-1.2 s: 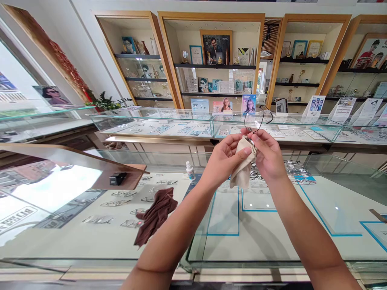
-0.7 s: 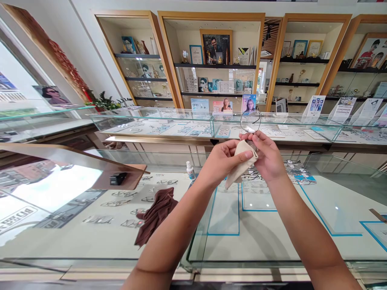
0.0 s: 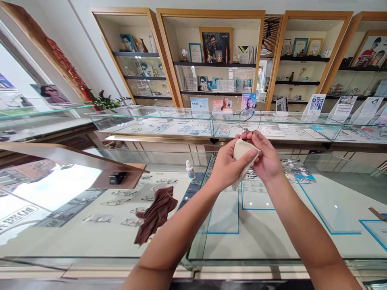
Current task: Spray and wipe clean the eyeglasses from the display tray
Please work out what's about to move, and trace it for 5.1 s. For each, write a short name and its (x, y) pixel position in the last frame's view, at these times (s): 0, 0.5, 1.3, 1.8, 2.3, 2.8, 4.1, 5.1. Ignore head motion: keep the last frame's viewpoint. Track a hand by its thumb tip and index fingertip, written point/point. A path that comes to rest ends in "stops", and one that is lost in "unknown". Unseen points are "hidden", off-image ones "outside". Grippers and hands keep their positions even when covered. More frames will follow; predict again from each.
thin round-framed eyeglasses: (250, 132) (250, 134) (248, 134) (241, 139) (237, 144) (234, 148) (237, 147) (238, 150)
beige cleaning cloth: (243, 158) (241, 161) (240, 160) (228, 152) (223, 153) (221, 150) (228, 150) (228, 152)
left hand: (260, 150)/(252, 148) (246, 139)/(245, 152) (241, 134)/(242, 150) (238, 133)/(227, 148) (226, 123)/(222, 142) (229, 128)/(227, 139) (242, 143)/(236, 136) (241, 149)/(235, 141)
right hand: (252, 134)/(250, 138) (250, 134)/(248, 139) (247, 134)/(248, 139) (242, 140)/(246, 143) (238, 144)/(240, 148) (233, 150)/(235, 153) (235, 147)/(238, 150) (237, 150)/(239, 151)

